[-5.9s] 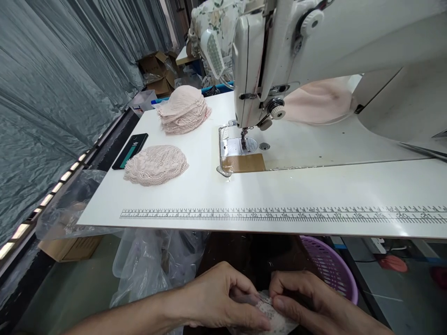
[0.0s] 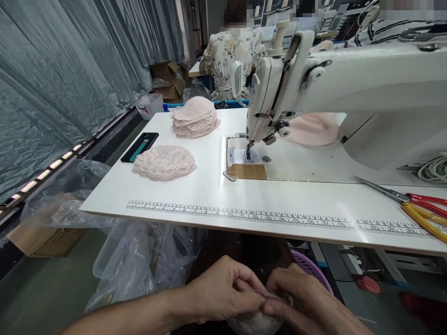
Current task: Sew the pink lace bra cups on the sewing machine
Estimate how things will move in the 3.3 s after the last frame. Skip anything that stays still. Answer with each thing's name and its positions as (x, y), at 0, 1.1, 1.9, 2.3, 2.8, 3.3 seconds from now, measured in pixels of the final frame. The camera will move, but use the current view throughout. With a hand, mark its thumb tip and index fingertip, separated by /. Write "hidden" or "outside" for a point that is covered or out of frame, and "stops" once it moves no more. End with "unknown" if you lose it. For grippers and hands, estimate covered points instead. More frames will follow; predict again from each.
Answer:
pink lace bra cup with lining: (258, 316) (193, 193) (201, 118) (195, 115) stops
left hand: (270, 305)/(268, 306) (130, 219)/(174, 201) (189, 115)/(186, 114) (174, 127)/(179, 124) (173, 164)/(176, 167) (166, 158)/(163, 165)
right hand: (260, 298)/(279, 312) (181, 146)/(198, 164) (209, 105)/(212, 104) (188, 130)/(189, 131) (181, 156)/(183, 165) (180, 153)/(180, 153)

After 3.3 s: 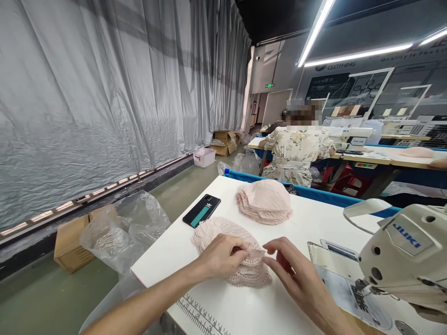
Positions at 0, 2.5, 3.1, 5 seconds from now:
pink lace cup piece: (230, 249) hidden (341, 328) (341, 328)
right hand: (266, 257)/(263, 255) outside outside unknown

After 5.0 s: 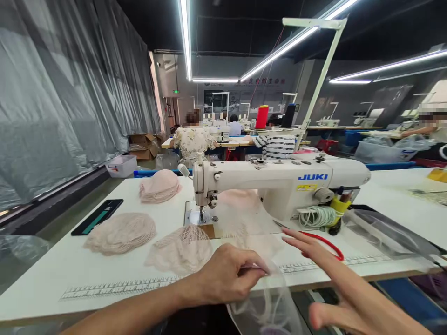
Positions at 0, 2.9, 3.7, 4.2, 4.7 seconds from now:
sheer pink mesh lining piece: (264, 300) (245, 222) (248, 211) (280, 257) outside

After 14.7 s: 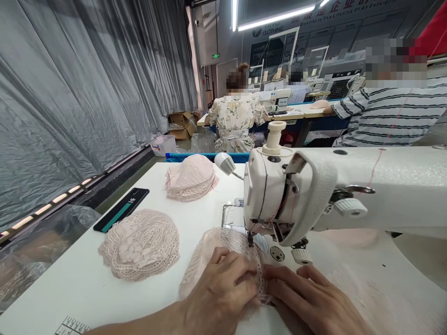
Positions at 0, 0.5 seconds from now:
left hand: (260, 290)/(252, 295) (277, 316)/(254, 292)
right hand: (283, 289)/(268, 297) (290, 292)/(278, 312)

